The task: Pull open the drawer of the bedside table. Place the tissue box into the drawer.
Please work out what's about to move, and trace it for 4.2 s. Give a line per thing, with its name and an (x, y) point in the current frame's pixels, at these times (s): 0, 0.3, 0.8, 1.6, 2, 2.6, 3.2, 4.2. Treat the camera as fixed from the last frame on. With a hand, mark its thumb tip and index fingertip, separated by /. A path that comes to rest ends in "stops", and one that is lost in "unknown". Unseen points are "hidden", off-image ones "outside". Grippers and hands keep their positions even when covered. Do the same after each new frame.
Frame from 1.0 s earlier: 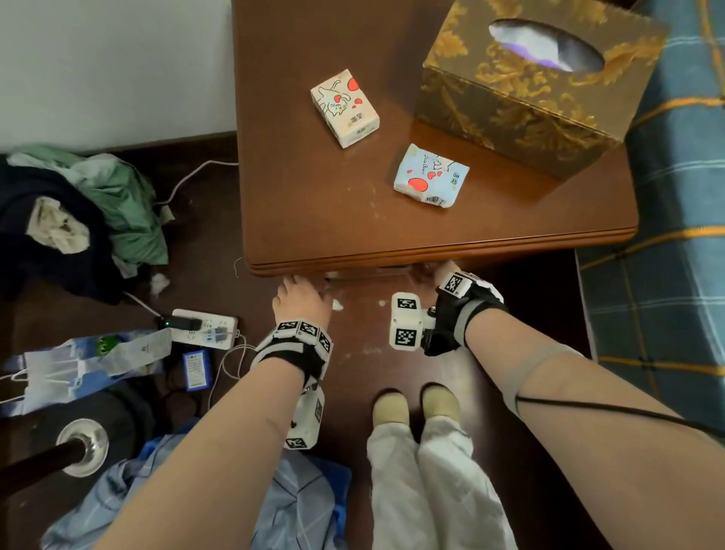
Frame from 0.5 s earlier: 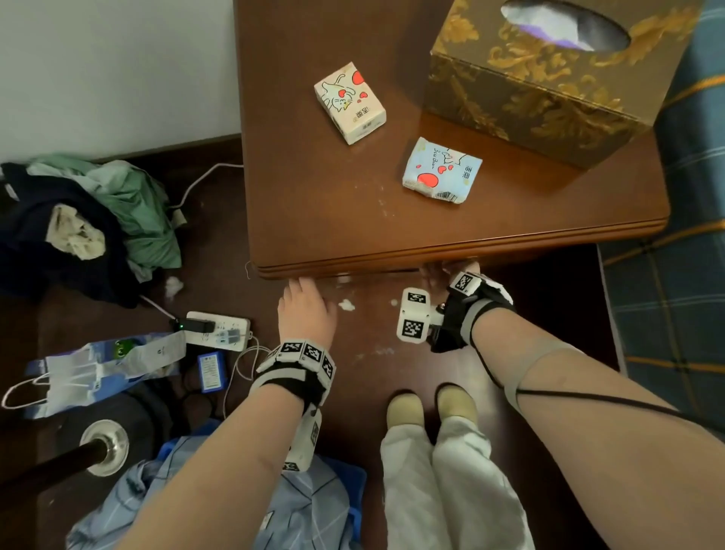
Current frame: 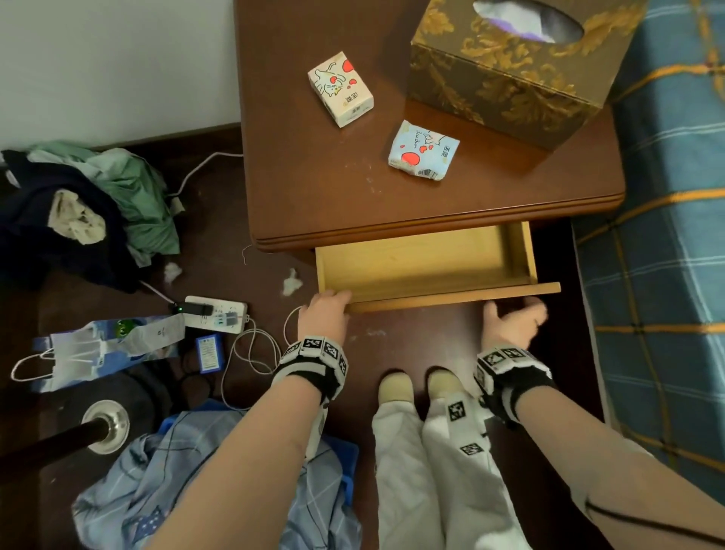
wooden bedside table drawer: (425, 266) (424, 271) (427, 280) (431, 287) stops
gold patterned tissue box: (521, 54) (521, 54) (521, 54) (526, 38) outside (554, 260) (474, 274) (466, 274)
left hand: (343, 313)/(348, 299) (345, 328)/(347, 309) (355, 336)/(354, 318) (482, 36)/outside (514, 7)/outside (520, 317)/(418, 236) (431, 307)/(388, 263) (422, 300)/(397, 265)
right hand: (492, 305)/(528, 300) (501, 324)/(492, 292) (513, 326)/(493, 296) (569, 58)/(601, 57) (629, 34)/(661, 10) (629, 282)/(636, 219) (529, 274)/(542, 248) (526, 285)/(523, 258)

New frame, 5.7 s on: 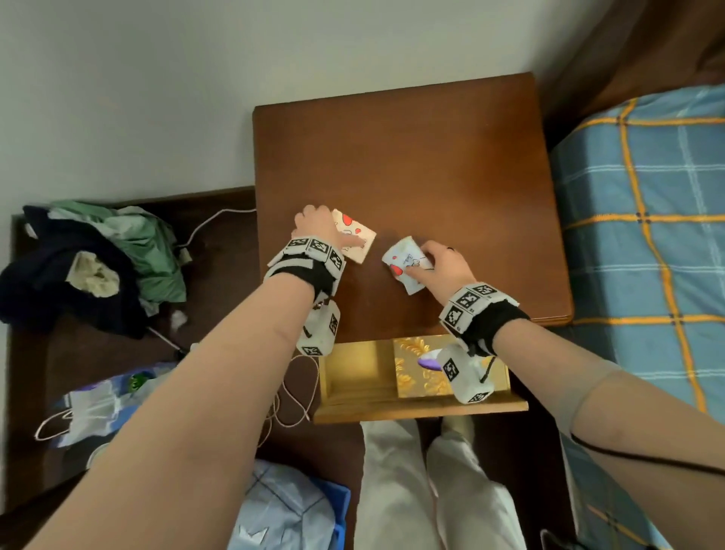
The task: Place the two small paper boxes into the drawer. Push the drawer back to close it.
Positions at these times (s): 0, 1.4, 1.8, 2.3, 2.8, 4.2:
wooden bedside table drawer: (413, 374) (413, 374) (413, 374) (413, 374) (413, 374) (408, 333)
small cream paper box: (351, 236) (350, 362) (352, 354) hidden hidden hidden
small light blue paper box: (407, 264) (369, 364) (370, 363) (377, 369) (378, 368) hidden
left hand: (362, 239)/(324, 215) (356, 383)/(343, 367) (365, 373)/(349, 361) (367, 375)/(355, 368) (364, 364)/(355, 348) (340, 355)/(336, 327)
right hand: (407, 267)/(415, 256) (371, 361)/(384, 348) (374, 360)/(385, 344) (410, 365)/(398, 342) (414, 369)/(401, 349) (497, 328)/(497, 316)

